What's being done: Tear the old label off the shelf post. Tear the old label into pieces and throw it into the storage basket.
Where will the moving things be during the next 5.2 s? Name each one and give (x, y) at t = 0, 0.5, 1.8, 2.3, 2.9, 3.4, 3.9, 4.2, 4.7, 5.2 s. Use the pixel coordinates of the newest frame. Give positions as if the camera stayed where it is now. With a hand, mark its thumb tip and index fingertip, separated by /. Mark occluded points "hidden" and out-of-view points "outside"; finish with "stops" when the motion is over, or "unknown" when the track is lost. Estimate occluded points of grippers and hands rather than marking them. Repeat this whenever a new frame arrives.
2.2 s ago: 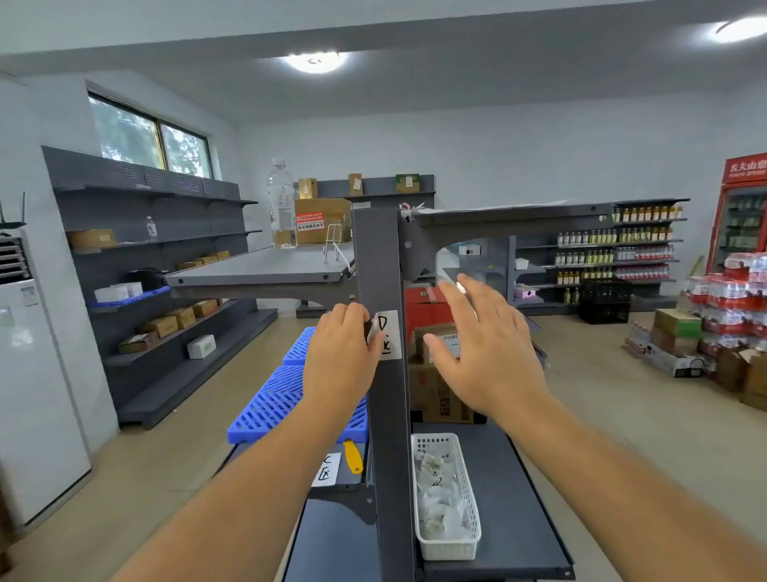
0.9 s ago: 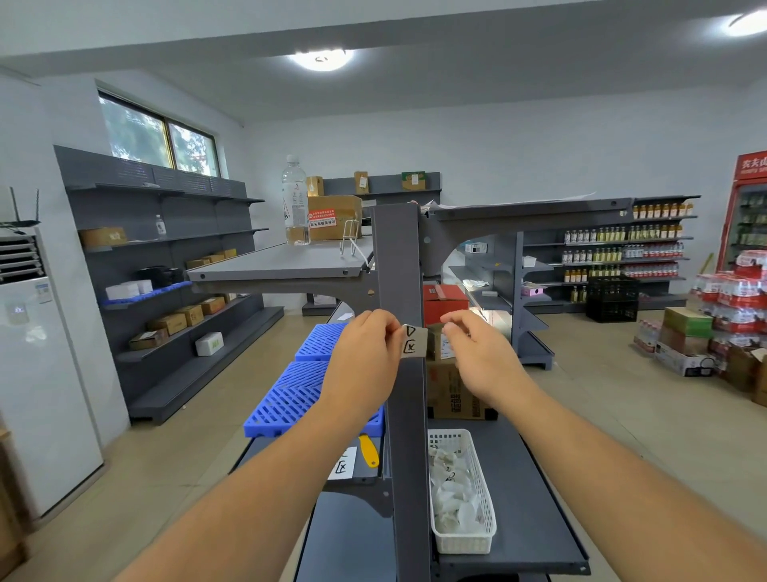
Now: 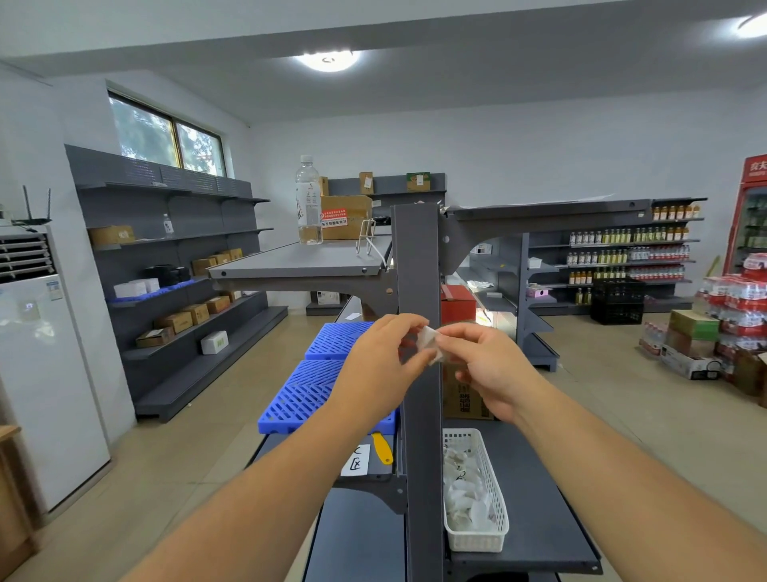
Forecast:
white label marked D区: (428, 342) (421, 340) (466, 377) hidden hidden hidden hidden hidden hidden hidden
white label marked C区: (356, 460) (356, 460) (356, 460) (356, 460) (358, 457) (362, 456) (397, 386) (409, 365) (403, 367) (398, 336)
left hand: (432, 347)/(428, 325) (413, 340)/(419, 342) (380, 355)/(386, 354) (355, 376)/(362, 375) (369, 470)/(364, 455) (356, 457)/(361, 456) (380, 384)/(381, 389) (394, 390)/(393, 390) (382, 336)/(389, 337) (373, 313)/(378, 320)
right hand: (437, 337)/(428, 336) (423, 335)/(418, 338) (472, 375)/(466, 372) (473, 431)/(470, 427) (471, 395)/(459, 390) (468, 397)/(457, 395) (416, 380)/(405, 405) (415, 368)/(406, 378) (412, 361)/(404, 374) (426, 368)/(418, 370)

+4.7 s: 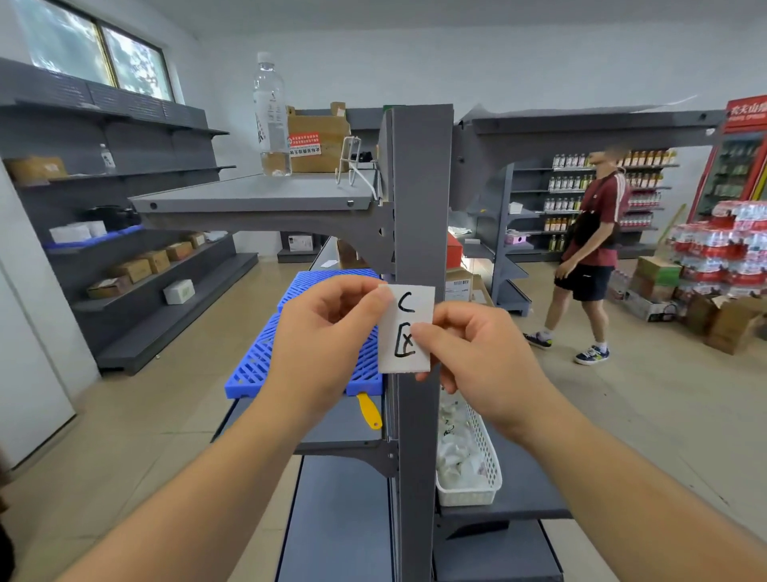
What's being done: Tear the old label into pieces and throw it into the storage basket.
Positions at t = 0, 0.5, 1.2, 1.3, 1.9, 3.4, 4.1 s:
white label marked C区: (405, 329) (399, 290) (402, 286) (403, 289) (434, 294) (433, 297) (412, 302)
white label backing paper: hidden hidden hidden hidden hidden (448, 307) (493, 389)
left hand: (379, 291)/(388, 292) (366, 260)/(373, 269) (373, 264)/(376, 265) (379, 272)/(371, 255) (425, 310)/(431, 309) (402, 286)/(410, 296) (371, 285)/(378, 300)
right hand: (418, 323)/(408, 339) (436, 331)/(429, 336) (433, 322)/(430, 323) (433, 319)/(430, 320) (433, 313)/(424, 317) (468, 322)/(463, 326) (507, 395)/(513, 409)

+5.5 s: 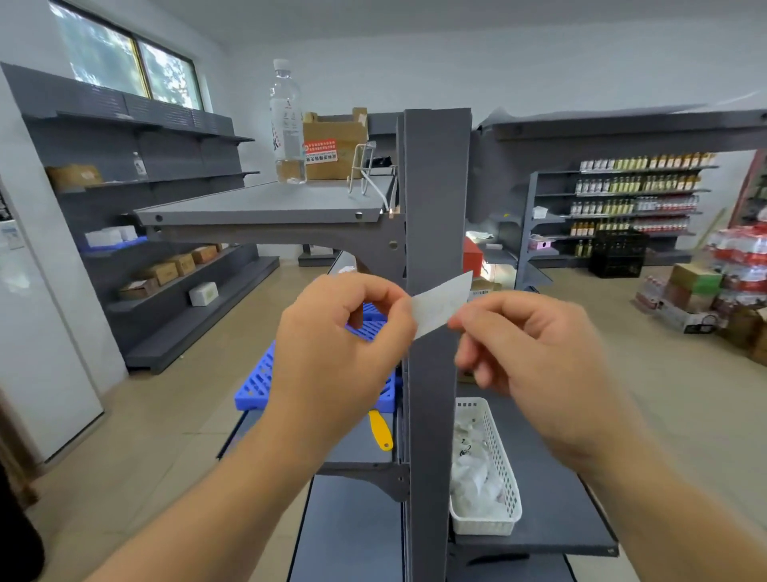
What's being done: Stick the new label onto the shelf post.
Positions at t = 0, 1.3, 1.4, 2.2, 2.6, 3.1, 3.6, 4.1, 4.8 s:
white label marked C区: (439, 304) (436, 281) stops
left hand: (398, 301)/(407, 311) (400, 301)/(402, 308) (402, 302)/(403, 306) (422, 289)/(411, 243) (421, 238)/(404, 259) (422, 256)/(405, 265) (419, 309)/(406, 305) (426, 302)/(404, 309) (410, 304)/(407, 312)
right hand: (458, 312)/(447, 336) (456, 288)/(453, 307) (455, 287)/(452, 306) (457, 269)/(468, 275) (453, 241)/(460, 245) (453, 255)/(462, 252) (445, 316)/(459, 301) (445, 303)/(460, 297) (455, 302)/(460, 300)

